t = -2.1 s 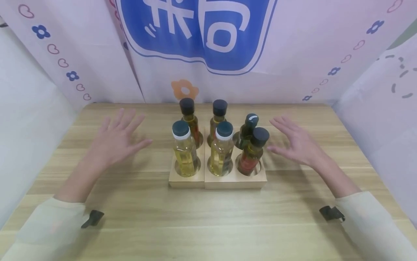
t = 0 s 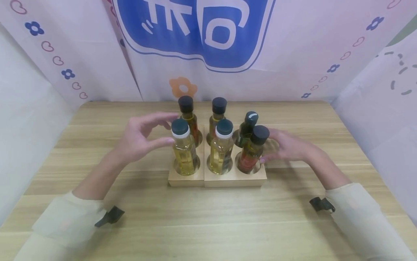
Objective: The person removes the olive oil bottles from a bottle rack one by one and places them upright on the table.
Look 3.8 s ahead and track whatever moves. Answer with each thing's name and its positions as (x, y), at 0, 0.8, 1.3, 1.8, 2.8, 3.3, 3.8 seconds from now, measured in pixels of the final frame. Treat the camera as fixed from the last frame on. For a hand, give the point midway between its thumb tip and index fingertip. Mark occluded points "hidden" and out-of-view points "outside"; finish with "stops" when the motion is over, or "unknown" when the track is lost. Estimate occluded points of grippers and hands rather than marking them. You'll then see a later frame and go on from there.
left hand: (169, 131) (176, 129) (177, 129) (177, 130) (178, 128) (177, 122) (175, 115)

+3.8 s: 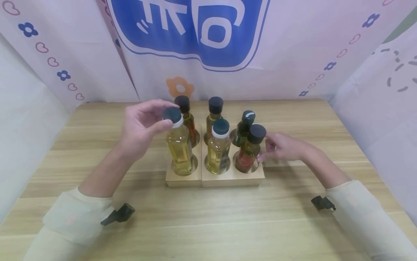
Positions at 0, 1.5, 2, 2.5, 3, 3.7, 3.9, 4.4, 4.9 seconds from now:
clear yellow oil bottle with green cap: (179, 143) (153, 121) (150, 114) (147, 111) (145, 108) (144, 104) stops
left hand: (170, 115) (138, 86) (136, 79) (132, 79) (130, 78) (128, 75) stops

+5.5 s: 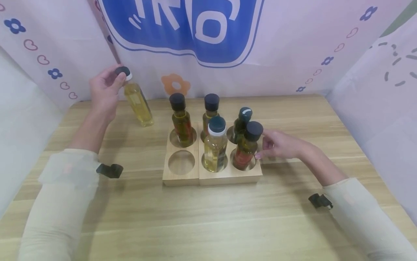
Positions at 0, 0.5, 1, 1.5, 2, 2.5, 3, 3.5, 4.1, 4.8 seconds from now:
left hand: (121, 70) (120, 69) (108, 66) (123, 68) (154, 81) (168, 93) (173, 100) (174, 102) stops

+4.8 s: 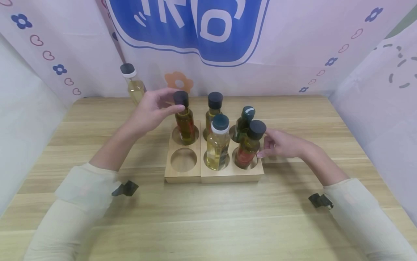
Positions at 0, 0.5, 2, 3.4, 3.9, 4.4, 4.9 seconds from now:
dark olive oil bottle with black cap and red label: (184, 119) (184, 119) (184, 118) (183, 115) (182, 112) (182, 109) (181, 106)
left hand: (178, 102) (178, 99) (179, 97) (177, 90) (175, 86) (174, 83) (173, 79)

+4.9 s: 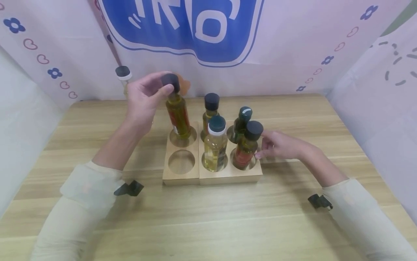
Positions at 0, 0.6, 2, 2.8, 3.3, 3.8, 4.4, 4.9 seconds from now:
dark olive oil bottle with black cap and red label: (177, 108) (172, 103) (171, 92) (172, 90) (175, 95) (175, 95) (171, 95) (169, 96)
left hand: (169, 81) (165, 74) (164, 61) (165, 61) (166, 69) (165, 70) (161, 69) (158, 70)

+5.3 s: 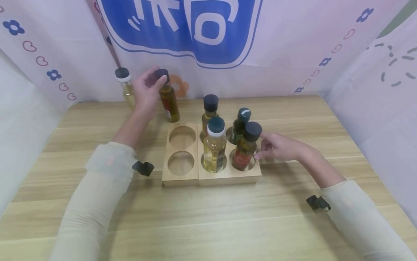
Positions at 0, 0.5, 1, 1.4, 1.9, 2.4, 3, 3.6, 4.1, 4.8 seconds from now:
left hand: (157, 71) (157, 71) (162, 72) (171, 78) (182, 83) (196, 100) (206, 113) (213, 127) stops

